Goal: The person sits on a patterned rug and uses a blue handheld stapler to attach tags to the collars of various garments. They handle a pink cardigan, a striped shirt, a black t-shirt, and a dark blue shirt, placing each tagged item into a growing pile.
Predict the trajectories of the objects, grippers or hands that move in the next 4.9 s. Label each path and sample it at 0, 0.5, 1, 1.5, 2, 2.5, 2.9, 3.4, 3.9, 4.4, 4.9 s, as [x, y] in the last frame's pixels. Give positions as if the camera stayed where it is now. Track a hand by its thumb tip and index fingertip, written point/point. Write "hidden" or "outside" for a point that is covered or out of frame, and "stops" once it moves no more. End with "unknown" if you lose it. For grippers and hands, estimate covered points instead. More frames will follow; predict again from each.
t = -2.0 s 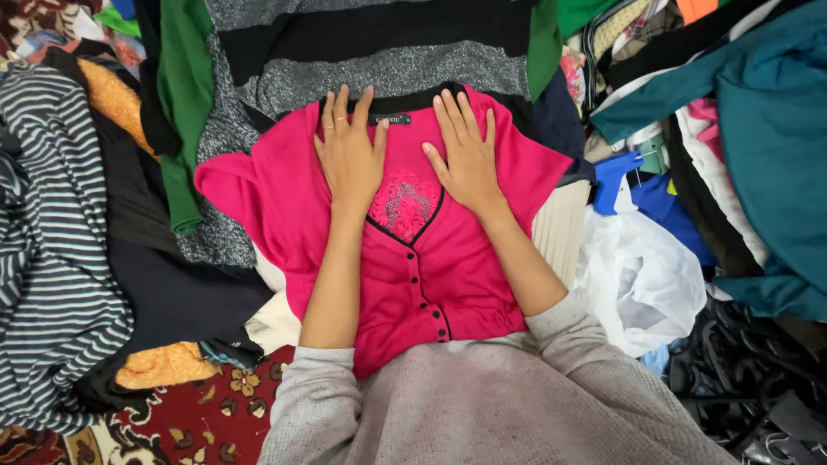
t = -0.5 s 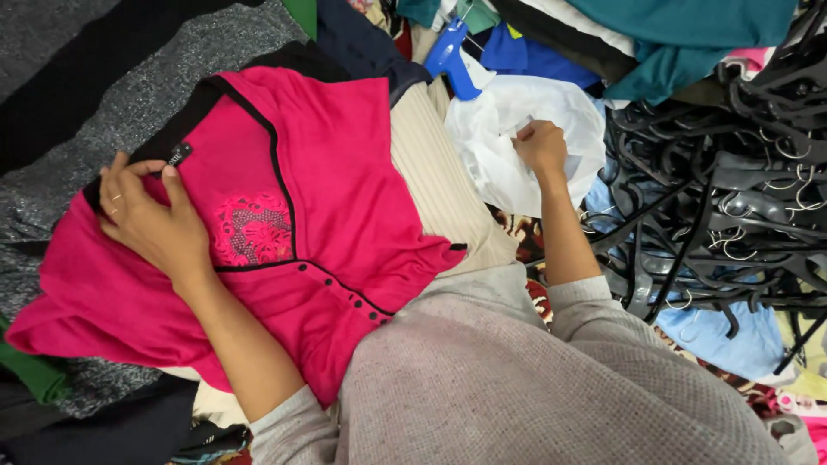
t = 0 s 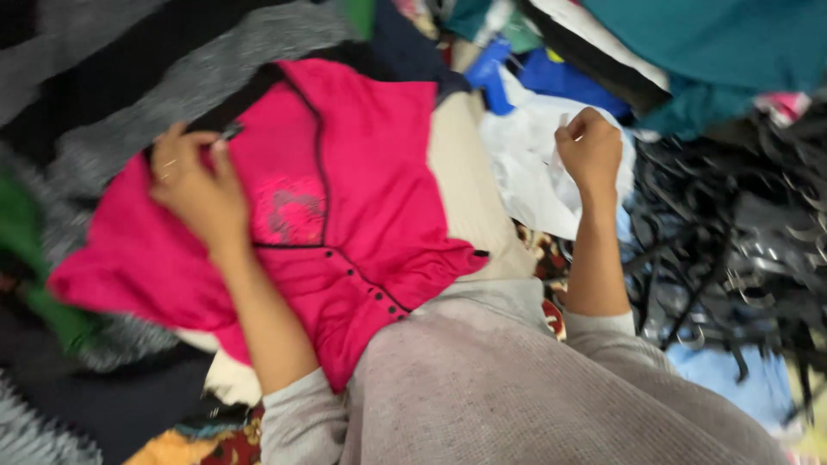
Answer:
pink cardigan with black trim: [317, 245] [306, 252] [304, 253] [302, 250] [303, 249] [303, 250] [302, 251] [300, 251] [307, 248] [311, 242] [315, 244]
black and white striped tag: [565, 123] [321, 135] [248, 149] [257, 147] [256, 148] [266, 142] [265, 138] [239, 172] [238, 167] [244, 165] [245, 168]
left hand: [217, 142]/[213, 138] [214, 153]/[204, 146] [219, 156]/[198, 146] [220, 146]/[203, 140] [214, 145]/[215, 142] [216, 148]/[217, 142] [218, 153]/[210, 150] [195, 156]/[215, 147] [221, 153]/[215, 145] [228, 151]/[218, 146] [230, 155]/[218, 151]
right hand: [567, 133]/[570, 137] [309, 144]/[321, 137] [243, 141]/[235, 112] [250, 137]/[246, 113] [247, 136]/[245, 114] [253, 128]/[250, 109] [256, 122]/[251, 104] [226, 146]/[230, 137] [239, 133]/[235, 127] [479, 69]/[481, 43] [485, 90]/[513, 42]

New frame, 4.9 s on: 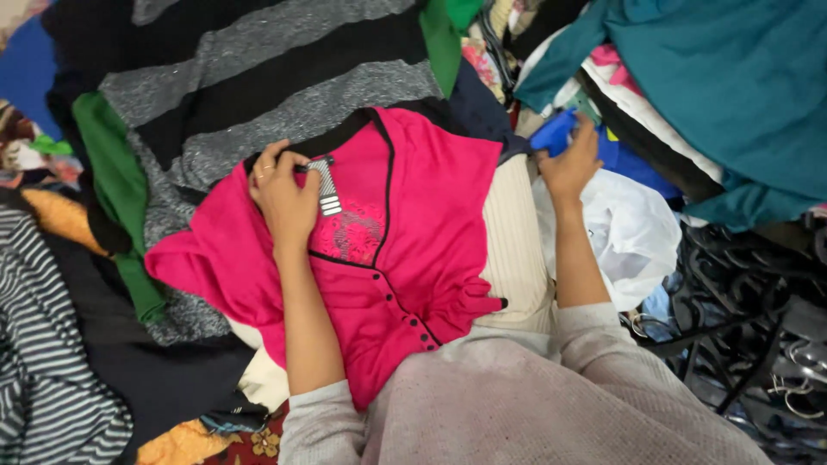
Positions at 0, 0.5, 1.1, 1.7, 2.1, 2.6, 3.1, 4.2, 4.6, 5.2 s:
pink cardigan with black trim: [368, 265] [363, 270] [355, 273] [354, 273] [355, 275] [355, 276] [353, 276] [352, 279] stops
black and white striped tag: [324, 187] [319, 187] [315, 191] [317, 188] [323, 184] [328, 190] [324, 190] [314, 187] [307, 190] [304, 196]
blue tagging gun: [556, 132] [488, 150] [341, 194] [340, 196] [350, 188] [350, 191] [347, 190] [341, 189] [330, 190] [328, 189]
left hand: [314, 174]/[306, 169] [309, 175]/[303, 168] [306, 176]/[300, 169] [308, 177]/[301, 169] [303, 177]/[300, 169] [306, 178]/[300, 170] [306, 178]/[300, 171] [297, 173]/[291, 173] stops
right hand: [543, 153]/[576, 117] [466, 159]/[479, 132] [327, 192]/[331, 196] [324, 192]/[334, 192] [346, 184]/[337, 191] [346, 182]/[336, 190] [340, 179]/[327, 191] [335, 178]/[325, 193] [317, 182]/[318, 192] [310, 174]/[324, 200]

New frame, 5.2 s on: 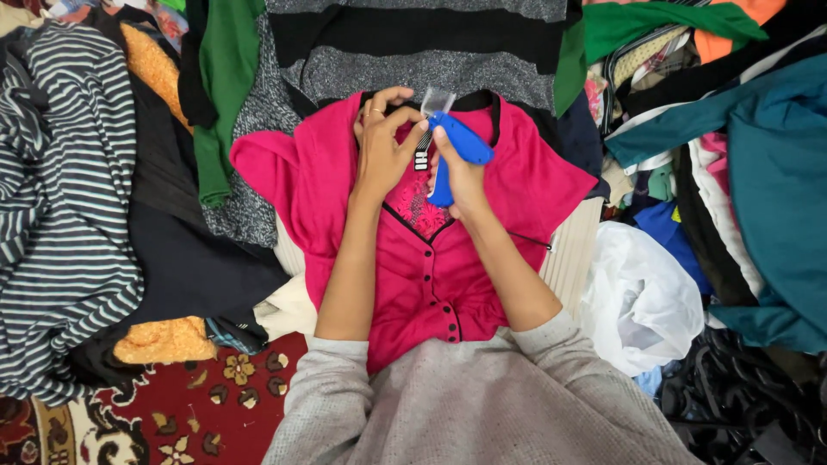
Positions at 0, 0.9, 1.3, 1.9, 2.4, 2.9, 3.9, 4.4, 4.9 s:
pink cardigan with black trim: [424, 243] [427, 241] [427, 240] [439, 240] [436, 242] [432, 238] [428, 242] [434, 242] [428, 181]
black and white striped tag: [421, 149] [413, 129] [415, 131] [419, 148] [420, 150] [428, 145] [424, 84] stops
blue tagging gun: [452, 151] [461, 188] [488, 200] [642, 169] [625, 176] [622, 190] stops
left hand: [425, 125]/[422, 126] [410, 109]/[409, 112] [411, 109]/[413, 112] [417, 132]/[431, 112] [407, 122]/[424, 110] [423, 121]/[420, 116] [328, 118]/[319, 105] [287, 121]/[295, 117] [343, 97]/[313, 61]
right hand: [436, 130]/[430, 160] [434, 176]/[433, 189] [459, 190]/[460, 192] [617, 182]/[656, 179] [618, 191]/[634, 177] [447, 154]/[445, 148] [532, 137]/[545, 114] [563, 111]/[569, 109] [532, 116]/[545, 90]

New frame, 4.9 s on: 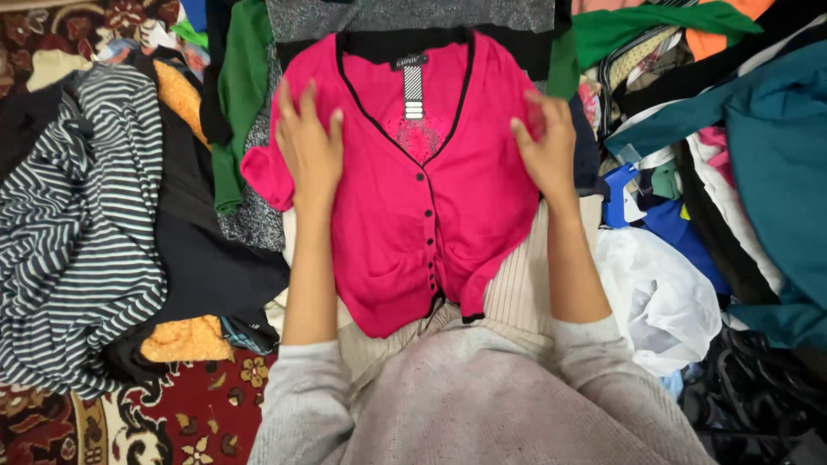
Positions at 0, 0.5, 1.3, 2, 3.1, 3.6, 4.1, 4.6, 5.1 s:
pink cardigan with black trim: [420, 187] [419, 189] [419, 200] [450, 163] [426, 28] [430, 29] [431, 44] [428, 56] [434, 44]
left hand: [338, 114]/[310, 82] [346, 228]/[309, 207] [318, 274]/[329, 273] [306, 133]/[309, 122] [333, 48]/[323, 48] [312, 83]/[308, 89] [317, 124]/[310, 119] [289, 136]/[272, 128] [157, 227]/[80, 242]
right hand: [516, 121]/[526, 97] [512, 199]/[534, 219] [523, 219]/[520, 203] [615, 108]/[624, 92] [516, 57]/[532, 56] [550, 100]/[566, 83] [484, 105]/[495, 77] [413, 140]/[408, 109] [417, 146]/[409, 127]

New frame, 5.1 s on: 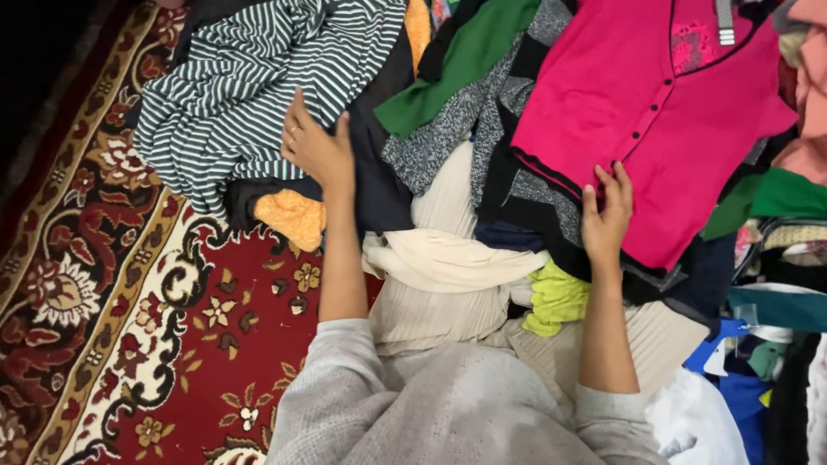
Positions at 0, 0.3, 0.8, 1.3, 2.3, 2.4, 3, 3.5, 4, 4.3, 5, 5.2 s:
grey and white thin-striped shirt: [258, 97] [259, 92] [402, 204] [518, 266] [610, 253] [587, 238] [558, 234] [564, 232] [587, 241] [604, 283] [571, 306] [557, 303]
left hand: [345, 118]/[295, 92] [316, 109]/[310, 98] [560, 297]/[559, 274] [494, 269]/[506, 221] [550, 122]/[568, 85] [553, 84]/[561, 54] [469, 222]/[430, 229] [480, 201]/[466, 202] [485, 213]/[472, 199] [421, 225]/[414, 199] [542, 205]/[536, 180] [591, 219]/[593, 190]
right hand: [589, 188]/[596, 169] [593, 196]/[602, 182] [546, 190]/[524, 180] [653, 249]/[639, 229] [826, 302]/outside [788, 254]/[813, 240] [646, 328]/[706, 324] [764, 335]/[815, 338] [718, 343]/[725, 353] [798, 415]/outside [685, 285]/[689, 278] [611, 230]/[617, 225]

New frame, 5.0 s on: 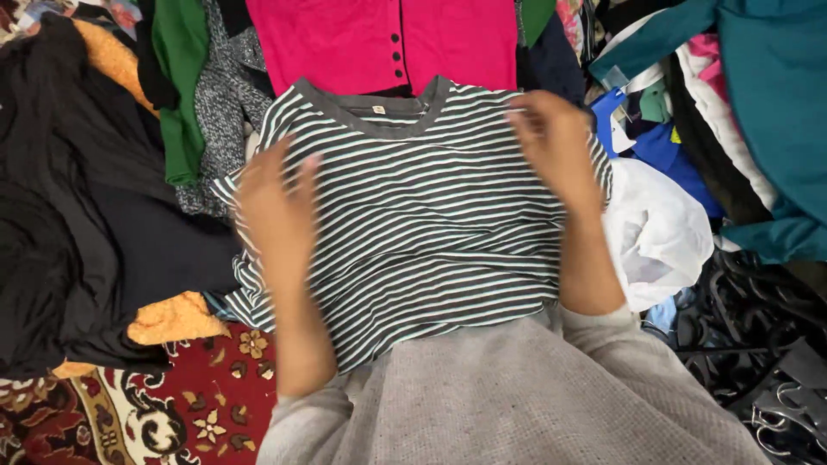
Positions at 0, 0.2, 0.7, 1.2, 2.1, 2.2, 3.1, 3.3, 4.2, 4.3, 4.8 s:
left hand: [316, 155]/[290, 137] [389, 122]/[363, 96] [378, 103]/[370, 106] [366, 95]/[358, 110] [387, 111]/[390, 110] [387, 110]/[391, 110] [392, 112]/[395, 111] [396, 114]/[396, 113] stops
right hand: [508, 116]/[505, 107] [423, 112]/[422, 105] [414, 118]/[419, 102] [416, 112]/[424, 110] [420, 106]/[420, 98] [419, 104]/[421, 98] [417, 105]/[420, 104] [416, 106]/[416, 104] [405, 126]/[404, 116] [405, 127]/[405, 119] [405, 119]/[406, 113]

